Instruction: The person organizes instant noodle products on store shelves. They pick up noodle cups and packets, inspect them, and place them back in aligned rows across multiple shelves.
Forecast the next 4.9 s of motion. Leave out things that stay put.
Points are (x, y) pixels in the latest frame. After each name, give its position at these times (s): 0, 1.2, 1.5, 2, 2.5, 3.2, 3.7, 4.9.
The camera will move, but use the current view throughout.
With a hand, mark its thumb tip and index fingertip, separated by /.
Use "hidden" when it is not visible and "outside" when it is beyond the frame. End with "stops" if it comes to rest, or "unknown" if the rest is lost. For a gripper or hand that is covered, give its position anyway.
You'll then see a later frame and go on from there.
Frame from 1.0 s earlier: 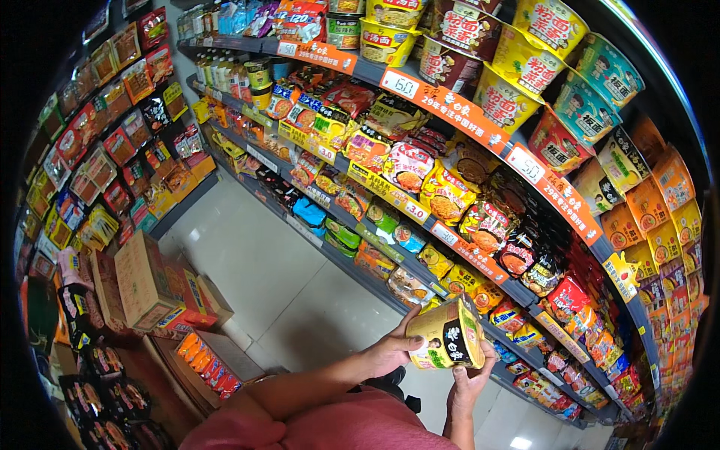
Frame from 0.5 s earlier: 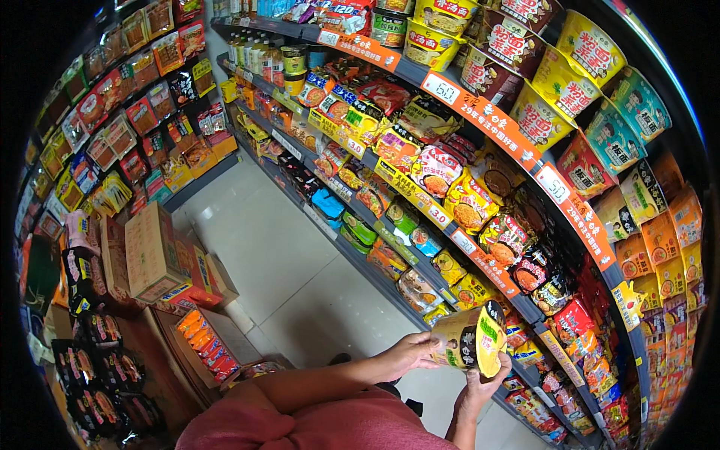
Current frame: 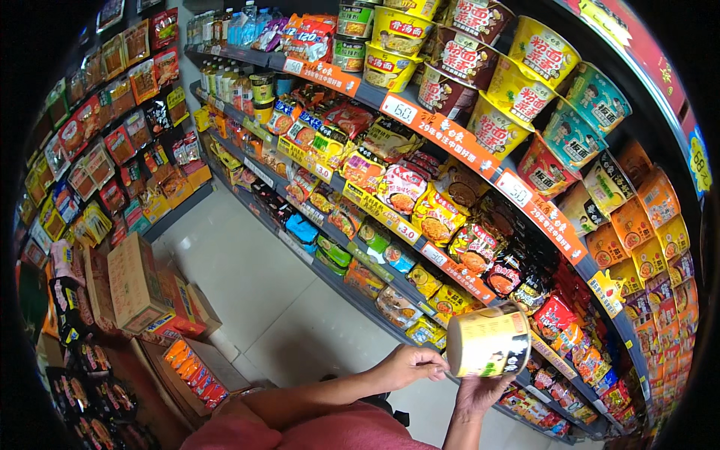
pale yellow and black noodle cup: (488, 343) (661, 172) (640, 165) (630, 153) (632, 152) (628, 156) (628, 156) hidden
left hand: (437, 369)/(445, 367) (442, 334)/(448, 331) (443, 333)/(447, 327) (432, 333)/(432, 327) (431, 328)/(432, 324) (354, 327)/(360, 316) (285, 324)/(290, 319) (151, 250)/(152, 245)
right hand: (513, 377)/(507, 344) (679, 191)/(677, 193) (645, 158)/(661, 166) (623, 161)/(649, 168) (618, 163)/(645, 169) (579, 214)/(587, 204) (382, 295)/(387, 305) (272, 229)/(277, 231)

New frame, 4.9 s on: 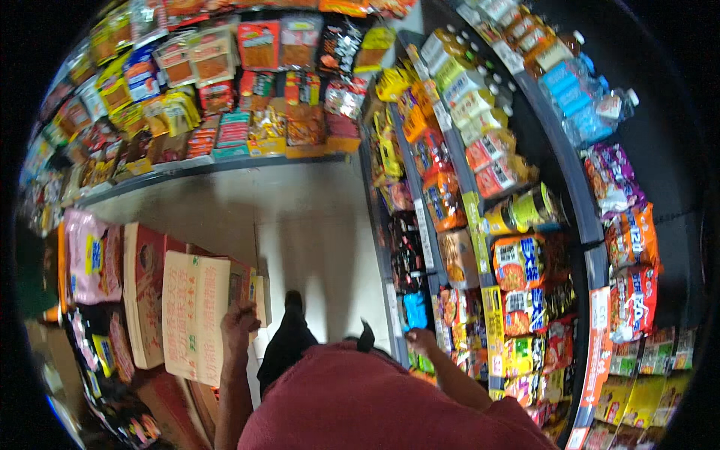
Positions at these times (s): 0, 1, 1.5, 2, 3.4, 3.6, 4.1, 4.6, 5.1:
yellow instant noodle multipack: (393, 83) (393, 83) (393, 83) (393, 83) (393, 83) (393, 83) (386, 89) (370, 95) (326, 152)
left hand: (251, 317)/(253, 306) (299, 153)/(302, 154) (348, 115)/(346, 120) (389, 89)/(384, 95) (380, 88)/(374, 94) (379, 82)/(373, 93) (381, 87)/(373, 96) (362, 92)/(360, 94) (327, 117)/(314, 126)
right hand: (403, 337)/(405, 337) (402, 259)/(403, 265) (399, 275)/(401, 279) (373, 258)/(370, 263) (295, 262)/(291, 271) (281, 270)/(278, 278) (270, 229)/(267, 239) (270, 211)/(268, 221) (300, 222)/(303, 222)

